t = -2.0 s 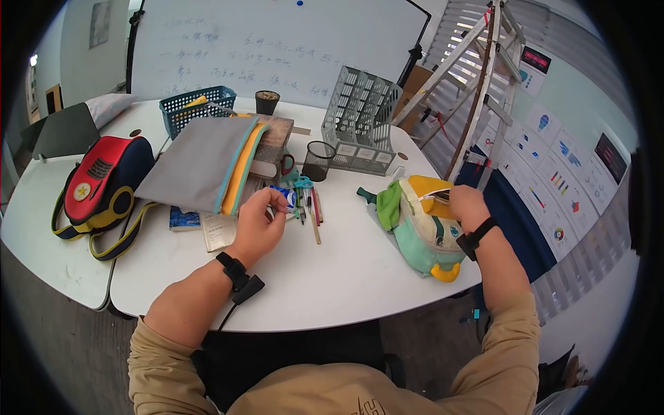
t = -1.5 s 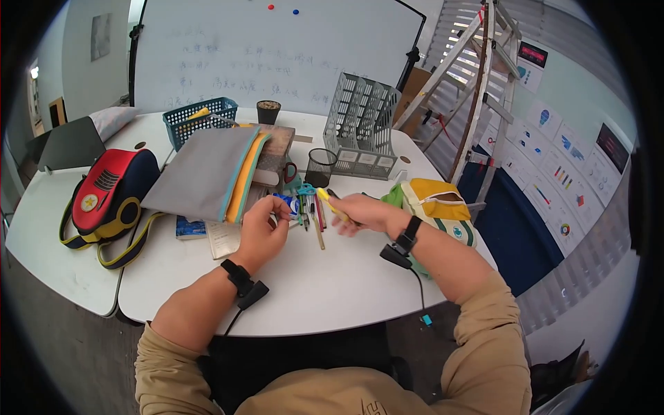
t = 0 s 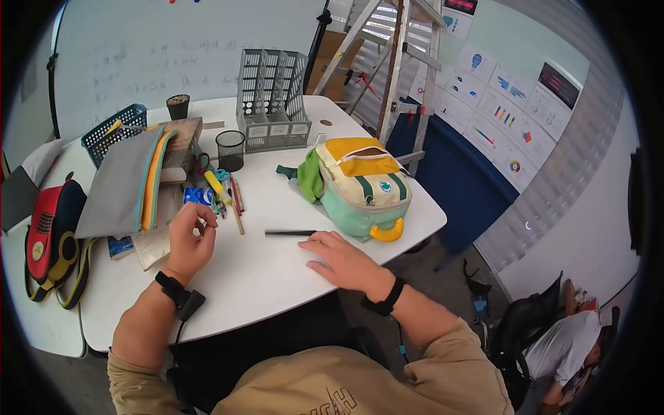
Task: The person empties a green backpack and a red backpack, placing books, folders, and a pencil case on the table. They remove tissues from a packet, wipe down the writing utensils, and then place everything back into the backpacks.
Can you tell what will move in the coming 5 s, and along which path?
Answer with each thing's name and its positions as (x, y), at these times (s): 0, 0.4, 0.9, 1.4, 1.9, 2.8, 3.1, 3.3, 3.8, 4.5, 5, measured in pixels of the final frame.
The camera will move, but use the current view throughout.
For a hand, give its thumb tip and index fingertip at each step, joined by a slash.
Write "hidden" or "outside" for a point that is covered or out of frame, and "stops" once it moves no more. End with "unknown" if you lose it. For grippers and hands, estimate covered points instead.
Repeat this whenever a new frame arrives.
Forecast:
black pen: (289, 232) (291, 193) stops
right hand: (312, 265)/(307, 250) (418, 170)/(412, 159) (401, 185)/(399, 179) (389, 180)/(389, 170) (404, 175)/(403, 171) (392, 184)/(395, 176) (392, 180)/(392, 177) (395, 184)/(400, 176) (399, 190)/(400, 185) (399, 215)/(401, 203) (325, 201)/(325, 186)

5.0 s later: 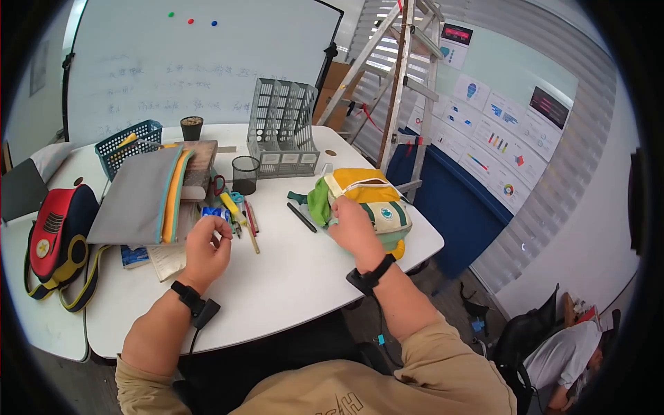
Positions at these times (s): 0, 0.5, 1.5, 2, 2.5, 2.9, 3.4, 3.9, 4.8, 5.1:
green and yellow backpack: (369, 210) (367, 210) (363, 212) (363, 212) (355, 211) (343, 217) (343, 217) (343, 217) (360, 213) (360, 212)
dark book with yellow spine: hidden hidden hidden (377, 216) (366, 207) (375, 208) (314, 160) (196, 164) (260, 215) (260, 215)
right hand: (336, 224)/(337, 210) (321, 206)/(322, 197) (397, 216)/(386, 184) (388, 199)/(398, 199) (352, 220)/(387, 192) (390, 224)/(399, 197) (362, 201)/(343, 153) (211, 180)/(216, 145) (385, 237)/(385, 237) (381, 235)/(378, 205)

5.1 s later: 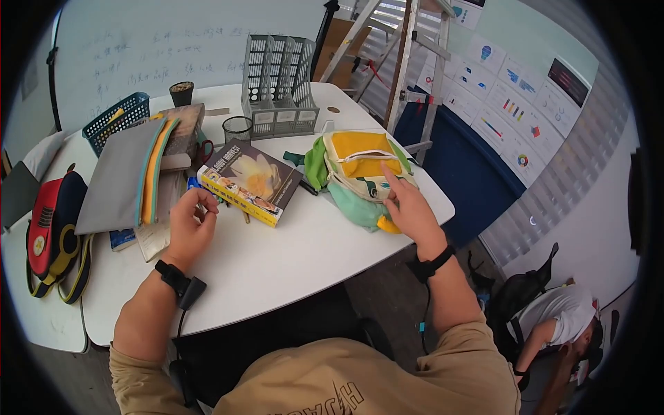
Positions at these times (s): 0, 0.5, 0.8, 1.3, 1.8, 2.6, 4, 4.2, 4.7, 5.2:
green and yellow backpack: (361, 176) (356, 174) (357, 179) (360, 178) (362, 177) (370, 175) (335, 174) stops
purple children's book: hidden hidden hidden (387, 189) (392, 181) (402, 168) (217, 138) (209, 132) (145, 141) (178, 131)
blue children's book: hidden hidden hidden hidden hidden (401, 183) (229, 81) (222, 75) (234, 128) hidden
left hand: (209, 211)/(211, 205) (209, 211)/(210, 206) (209, 210)/(210, 207) (207, 211)/(209, 206) (206, 211)/(208, 206) (206, 212)/(208, 206) (196, 182)/(200, 172) (182, 177)/(188, 169) (140, 172)/(143, 172) (161, 171)/(162, 162)
right hand: (386, 203)/(383, 167) (383, 203)/(383, 186) (392, 182)/(394, 177) (379, 188)/(394, 180) (380, 185)/(378, 170) (426, 137)/(421, 146) (277, 82)/(264, 102) (273, 77)/(255, 92) (261, 114)/(250, 116) (214, 113)/(210, 123)

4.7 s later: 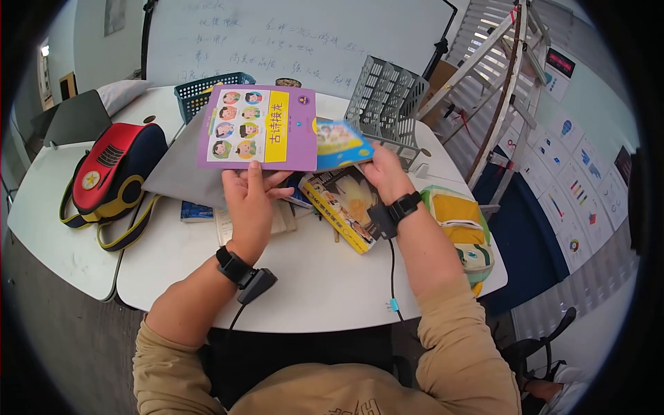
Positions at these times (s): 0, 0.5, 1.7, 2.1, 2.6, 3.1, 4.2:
purple children's book: (259, 128) (297, 132) (313, 147) stops
blue children's book: (338, 143) hidden (347, 157) stops
left hand: (254, 159)/(254, 160) (280, 167)/(279, 157) (289, 186)/(291, 179) (292, 187)/(294, 182) (292, 189)/(295, 184) (293, 191)/(297, 186) (293, 192)/(298, 188)
right hand: (371, 139)/(359, 138) (349, 130)/(337, 137) (467, 254)/(467, 257) (465, 263)/(469, 259) (463, 263)/(469, 265) (450, 278)/(470, 257) (462, 278)/(466, 255)

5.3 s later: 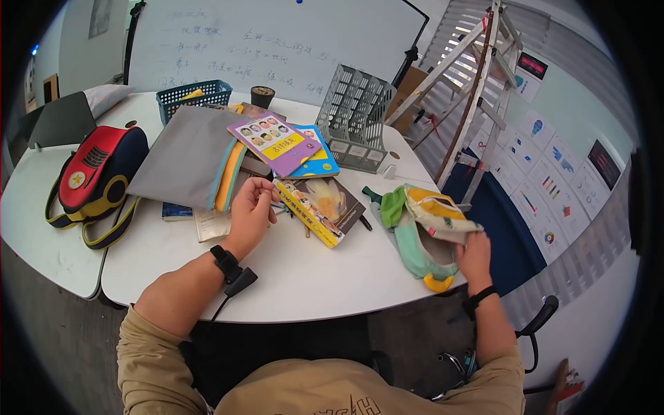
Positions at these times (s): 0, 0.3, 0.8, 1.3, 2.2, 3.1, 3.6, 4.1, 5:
green and yellow backpack: (425, 230) (445, 212) (437, 214) (430, 202) (428, 209) stops
black pen: (365, 223) (365, 223) (365, 223) (365, 223) (365, 223) (365, 223) (365, 206) (384, 190) (365, 183)
thick red, white and black book: (451, 236) (474, 188) (458, 199) (470, 177) (255, 126) (250, 141) stops
left hand: (268, 190)/(272, 188) (268, 190)/(272, 189) (269, 191)/(273, 190) (268, 191)/(272, 190) (280, 202)/(283, 201) stops
right hand: (460, 244)/(469, 227) (488, 204)/(498, 190) (480, 213)/(482, 201) (503, 184)/(503, 172) (320, 142)/(303, 113) (354, 197)/(356, 195) (361, 190)/(361, 196) (376, 185)/(379, 183) (377, 179)/(372, 179)

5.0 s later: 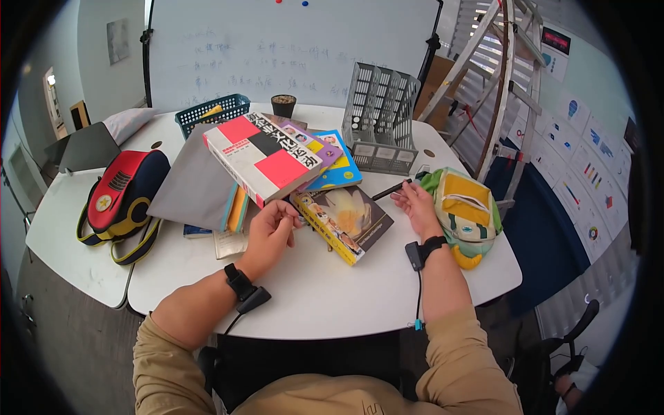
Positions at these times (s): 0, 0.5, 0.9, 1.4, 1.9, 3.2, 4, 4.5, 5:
black pen: (392, 189) (411, 187) (401, 188) (404, 187) (395, 183) (419, 181) (408, 187) (404, 188) (416, 186)

